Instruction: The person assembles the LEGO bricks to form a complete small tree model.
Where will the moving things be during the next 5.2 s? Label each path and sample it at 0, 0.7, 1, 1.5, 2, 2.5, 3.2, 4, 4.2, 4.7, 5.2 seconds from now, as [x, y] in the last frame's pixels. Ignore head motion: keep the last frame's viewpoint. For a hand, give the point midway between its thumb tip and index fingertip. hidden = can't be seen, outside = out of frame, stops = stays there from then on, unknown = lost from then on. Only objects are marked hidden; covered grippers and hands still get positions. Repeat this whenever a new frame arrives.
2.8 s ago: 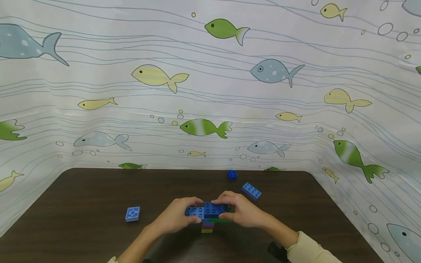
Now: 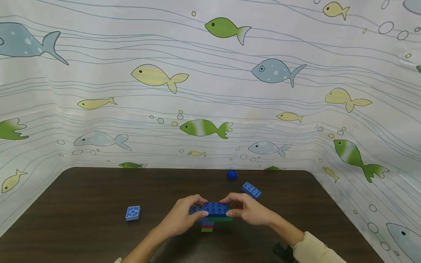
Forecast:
small light blue square brick: [133, 213] [133, 213] [133, 213] [133, 213] [133, 213] [134, 212] [137, 207] [174, 204] [186, 204] [197, 206] [197, 207]
left hand: [205, 210] [205, 211] [205, 210] [177, 199] [143, 206] [135, 214] [135, 210] [170, 205] [182, 206] [193, 208] [196, 208]

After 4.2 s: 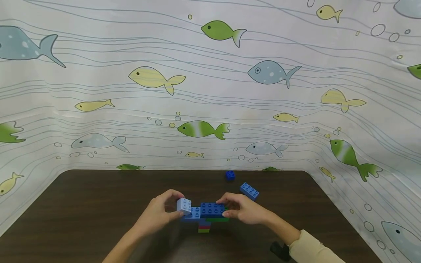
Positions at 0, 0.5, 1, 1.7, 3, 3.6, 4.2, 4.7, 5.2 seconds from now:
small light blue square brick: [184, 206] [195, 208] stops
long medium blue brick: [249, 191] [249, 191] [249, 191] [249, 191] [248, 190] [249, 191] [249, 192] [244, 191] [229, 194]
left hand: [180, 208] [191, 209] [194, 210] stops
right hand: [216, 212] [216, 211] [216, 211] [216, 211] [244, 189] [246, 192] [249, 194] [243, 192] [228, 196]

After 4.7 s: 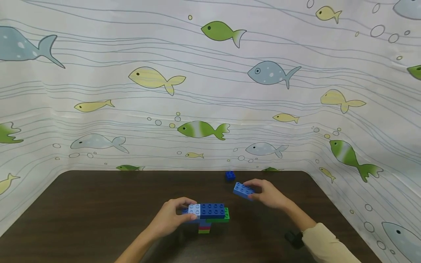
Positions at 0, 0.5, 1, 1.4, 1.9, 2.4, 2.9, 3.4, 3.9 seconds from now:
long medium blue brick: [244, 191] [229, 195] [213, 202] [208, 205] stops
right hand: [243, 192] [228, 197] [211, 204] [205, 207] [205, 207] [205, 208] [210, 207] stops

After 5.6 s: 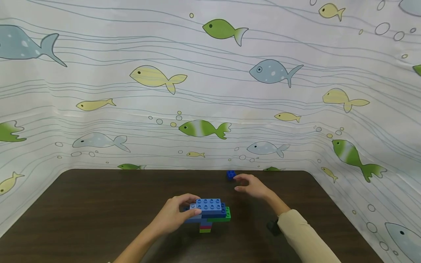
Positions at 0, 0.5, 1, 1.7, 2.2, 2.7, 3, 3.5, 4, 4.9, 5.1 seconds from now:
small dark blue square brick: [231, 175] [231, 175] [233, 180] [239, 190] [240, 193] [231, 187] [216, 197] [209, 200] stops
right hand: [231, 185] [229, 180] [231, 183] [236, 191] [236, 194] [225, 189] [211, 198] [203, 204] stops

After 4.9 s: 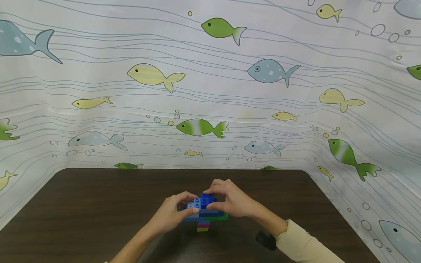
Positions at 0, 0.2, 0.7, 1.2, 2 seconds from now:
right hand: [200, 204] [201, 203] [201, 205] [202, 204] [219, 211]

